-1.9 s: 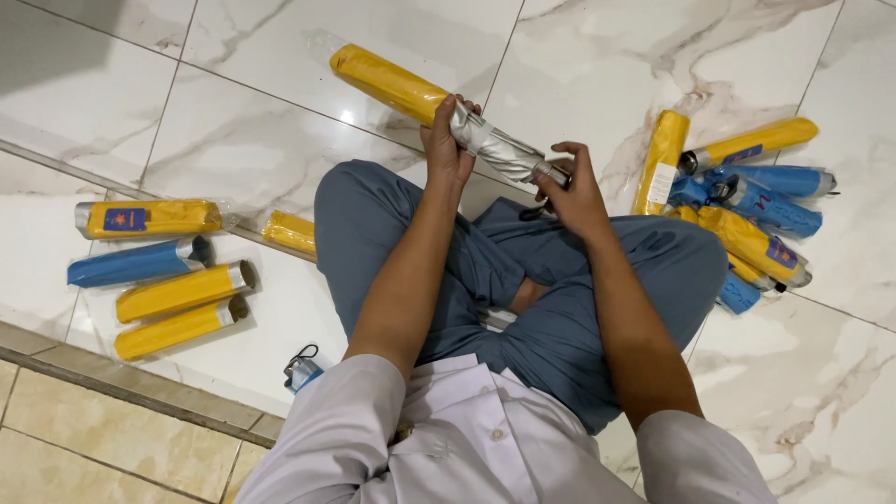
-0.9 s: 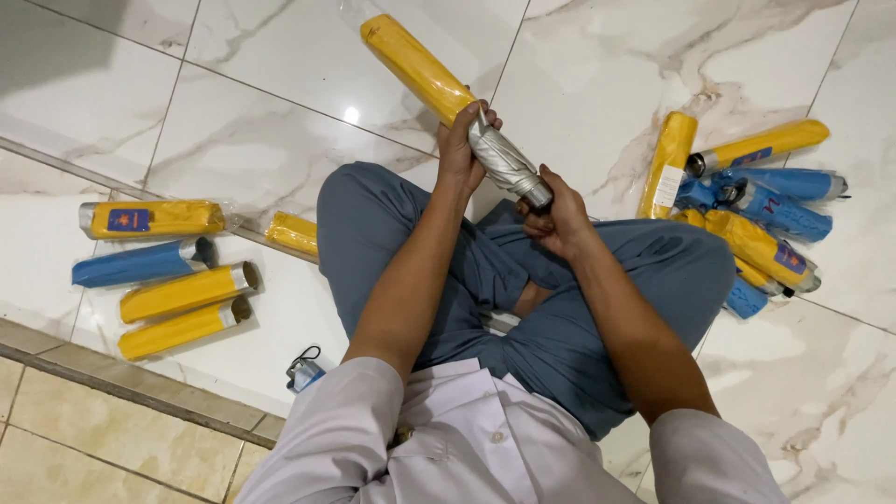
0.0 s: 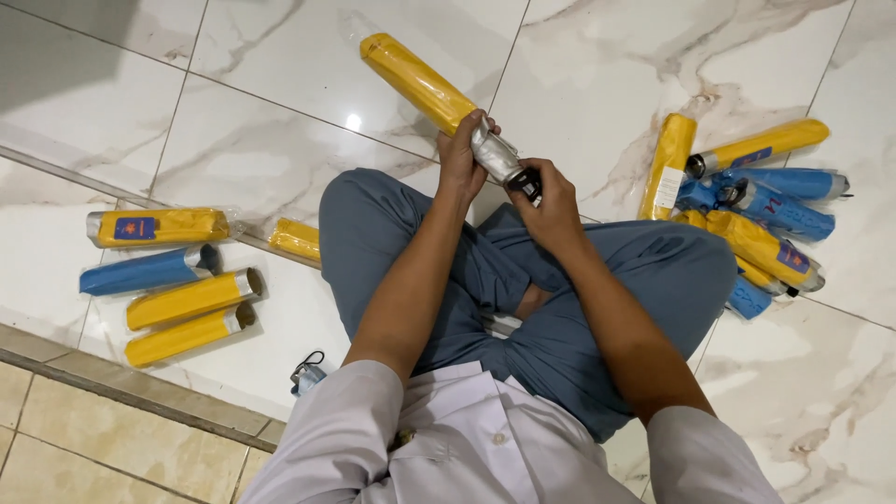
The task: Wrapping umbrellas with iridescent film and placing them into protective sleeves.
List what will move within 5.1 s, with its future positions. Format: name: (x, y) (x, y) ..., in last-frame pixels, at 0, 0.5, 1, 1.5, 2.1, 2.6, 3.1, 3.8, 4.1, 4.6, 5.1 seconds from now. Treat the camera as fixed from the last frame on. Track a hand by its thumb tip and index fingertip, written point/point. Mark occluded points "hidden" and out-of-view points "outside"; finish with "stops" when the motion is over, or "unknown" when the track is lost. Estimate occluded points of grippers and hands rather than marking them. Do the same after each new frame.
yellow umbrella sleeve with purple label: (419, 84) (432, 84) (453, 84) (468, 86) (506, 90) (508, 118) (503, 113) (531, 96) (537, 98) (463, 130) (488, 125)
rolled silver folding umbrella: (497, 157) (501, 159) (506, 168) (503, 163) (523, 170) (532, 162) (523, 176) (533, 157) (539, 160) (511, 172) (501, 183)
left hand: (482, 111)/(472, 110) (492, 114)/(482, 114) (505, 121)/(497, 123) (514, 129)/(503, 129) (544, 157)/(538, 147) (558, 165)/(538, 184) (505, 130)/(494, 149) (484, 138)/(477, 146) (499, 138)/(496, 142) (458, 114)/(452, 125) (507, 141)/(472, 125)
right hand: (509, 189)/(521, 164) (505, 188)/(518, 157) (496, 200)/(511, 155) (507, 189)/(535, 137) (510, 190)/(529, 140) (540, 171)/(539, 151) (535, 169)/(528, 167) (541, 150)/(539, 149) (555, 152)/(544, 149) (519, 164)/(505, 154) (485, 192)/(503, 177)

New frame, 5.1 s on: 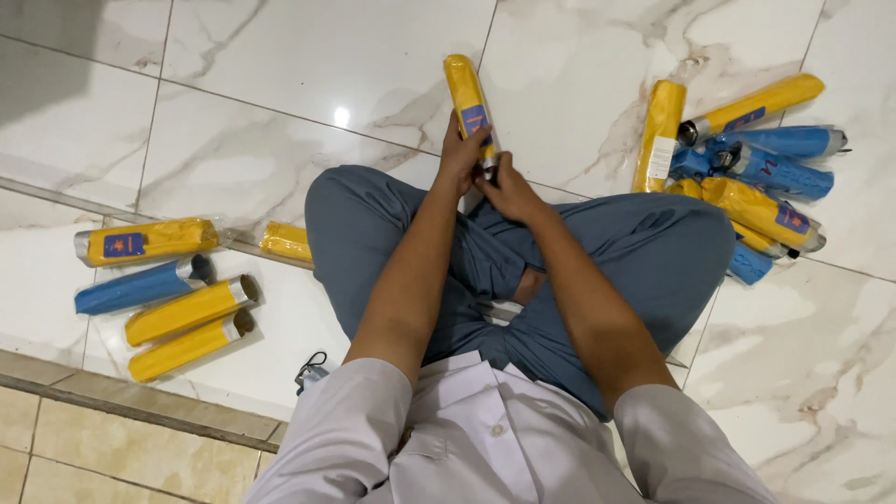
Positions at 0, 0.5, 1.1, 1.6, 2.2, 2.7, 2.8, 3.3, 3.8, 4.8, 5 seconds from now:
yellow umbrella sleeve with purple label: (469, 109) (560, 167) (710, 154) (731, 160) (776, 176) (759, 173) (758, 174) (783, 181) (768, 187) stops
rolled silver folding umbrella: (489, 168) (490, 213) (601, 147) (639, 151) (704, 157) (683, 158) (688, 163) (703, 165) stops
left hand: (491, 125)/(454, 111) (541, 189)/(557, 159) (632, 157)/(633, 133) (664, 154)/(658, 139) (720, 160)/(735, 148) (695, 164)/(692, 147) (691, 163)/(685, 151) (665, 179)/(655, 169) (603, 194)/(598, 188) (391, 85)/(383, 66) (314, 48)/(301, 22)
right hand: (473, 179)/(490, 162) (601, 112)/(616, 107) (799, 150)/(820, 138) (797, 161)/(817, 167) (784, 175)/(830, 176) (766, 158)/(797, 168) (774, 155)/(808, 161) (752, 140)/(782, 128) (625, 139)/(651, 108) (369, 89)/(360, 51) (294, 48)/(275, 3)

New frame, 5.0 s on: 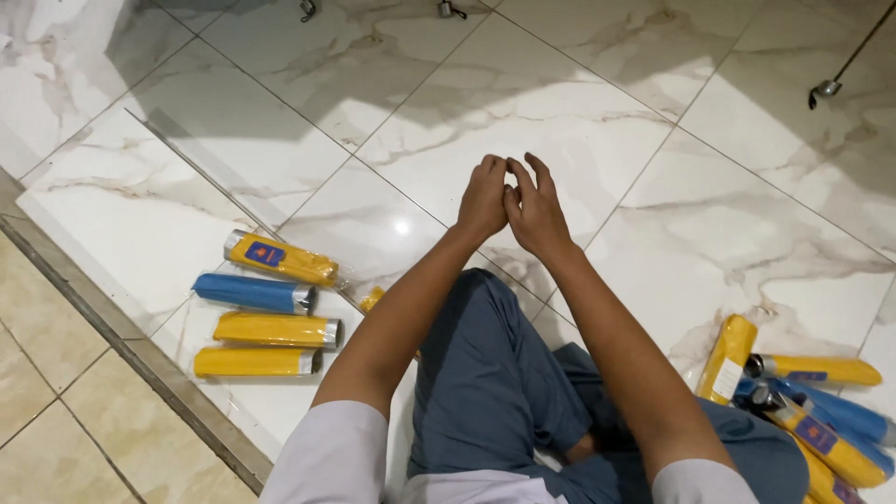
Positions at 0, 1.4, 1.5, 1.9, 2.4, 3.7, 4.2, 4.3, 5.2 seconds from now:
yellow umbrella with silver lining and black shaft: (448, 8) outside outside outside outside outside (690, 136) (712, 135) (775, 146)
left hand: (509, 191)/(511, 174) outside outside outside outside (539, 159)/(547, 83) (693, 280)/(695, 255) (726, 293)/(714, 280) (843, 461)/(808, 455)
right hand: (510, 189)/(511, 160) outside outside (471, 23)/outside (436, 160)/(476, 127) (517, 68)/(502, 67) (617, 196)/(599, 192) (655, 218)/(608, 206) (699, 162)/(697, 160)

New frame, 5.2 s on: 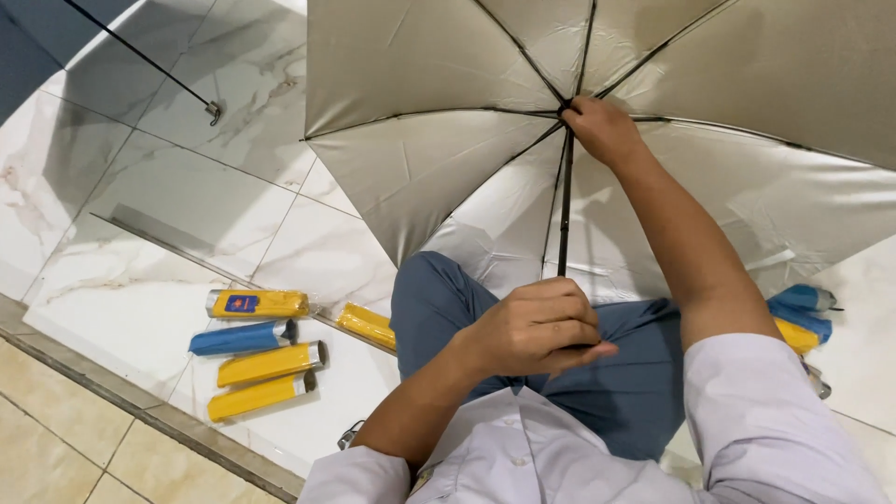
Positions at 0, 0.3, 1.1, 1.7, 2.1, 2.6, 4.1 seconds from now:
yellow umbrella with silver lining and black shaft: (568, 112) (575, 114) (569, 147) (574, 183) (529, 212) (530, 235) (535, 219)
left hand: (615, 341)/(597, 343) (614, 345)/(597, 345) (612, 330)/(598, 331) (586, 361)/(551, 284) (499, 277)/(492, 246) (497, 272)/(500, 264) (510, 257)/(508, 253)
right hand: (575, 119)/(572, 118) (583, 113)/(582, 112) (576, 161)/(566, 152) (575, 200)/(561, 192) (556, 214)/(549, 202) (551, 230)/(548, 218) (516, 250)/(509, 231)

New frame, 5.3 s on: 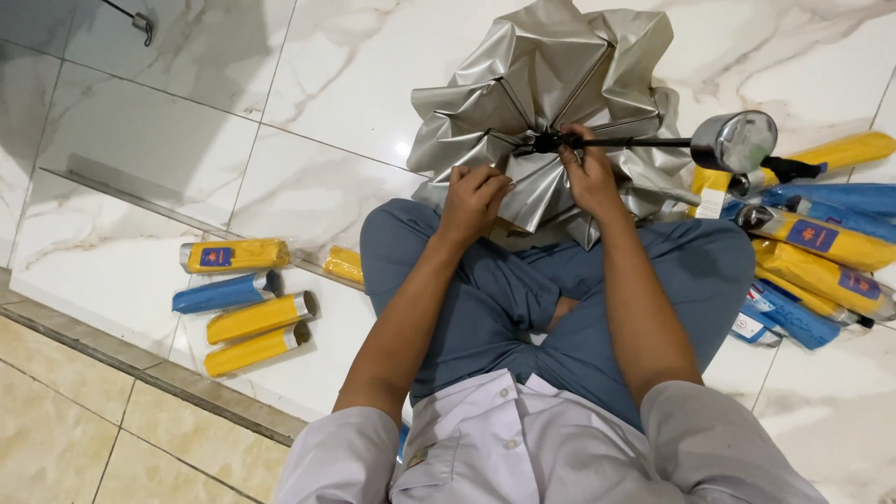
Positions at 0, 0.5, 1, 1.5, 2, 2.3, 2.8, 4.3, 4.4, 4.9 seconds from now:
yellow umbrella with silver lining and black shaft: (553, 129) (559, 128) (542, 138) (530, 151) (532, 153) (532, 153) (542, 146) (556, 116) (556, 116) (549, 129)
left hand: (511, 183)/(510, 181) (490, 168)/(479, 172) (491, 174)/(485, 138) (499, 171)/(493, 141) (498, 171)/(478, 133) (480, 170)/(472, 135) (453, 160)/(456, 155) (478, 160)/(468, 152) (484, 163)/(470, 153) (486, 189)/(511, 157)
right hand: (562, 147)/(563, 128) (577, 139)/(574, 127) (527, 168)/(527, 152) (519, 179)/(517, 161) (513, 189)/(505, 174) (511, 194)/(501, 183) (564, 157)/(558, 150) (600, 140)/(604, 138) (601, 139)/(604, 137) (567, 148)/(566, 144)

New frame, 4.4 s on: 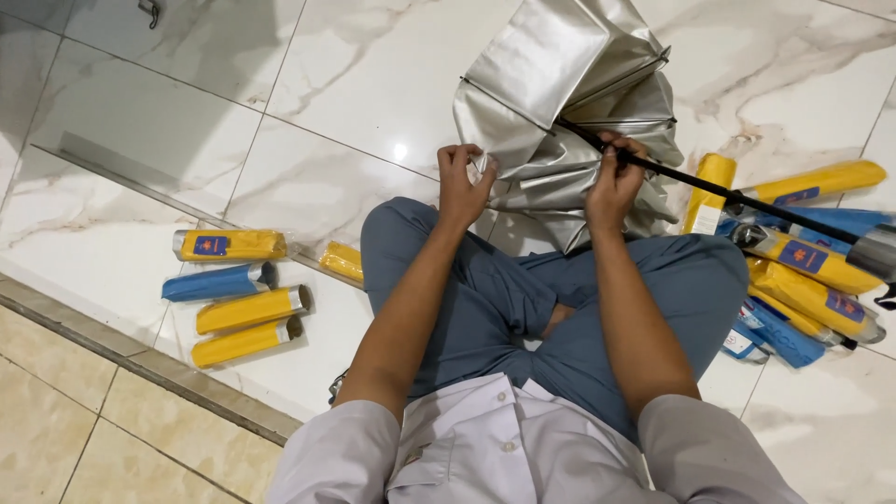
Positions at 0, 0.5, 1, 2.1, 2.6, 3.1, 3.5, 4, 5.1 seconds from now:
yellow umbrella with silver lining and black shaft: (567, 123) (560, 135) (565, 140) (575, 150) (578, 148) (583, 144) (588, 136) (590, 137) (585, 146)
left hand: (492, 166)/(479, 154) (493, 191)/(521, 161) (485, 167)/(483, 154) (491, 161)/(480, 155) (497, 179)/(502, 143) (523, 190)/(545, 162) (513, 192)/(540, 177) (514, 213)/(519, 209) (526, 203)/(536, 181)
right hand: (610, 148)/(614, 146) (577, 155)/(576, 151) (585, 153)/(583, 148) (574, 155)/(572, 152) (549, 162)/(549, 158) (552, 158)/(555, 146) (564, 157)/(566, 148) (573, 151)/(575, 146) (563, 163)/(561, 157)

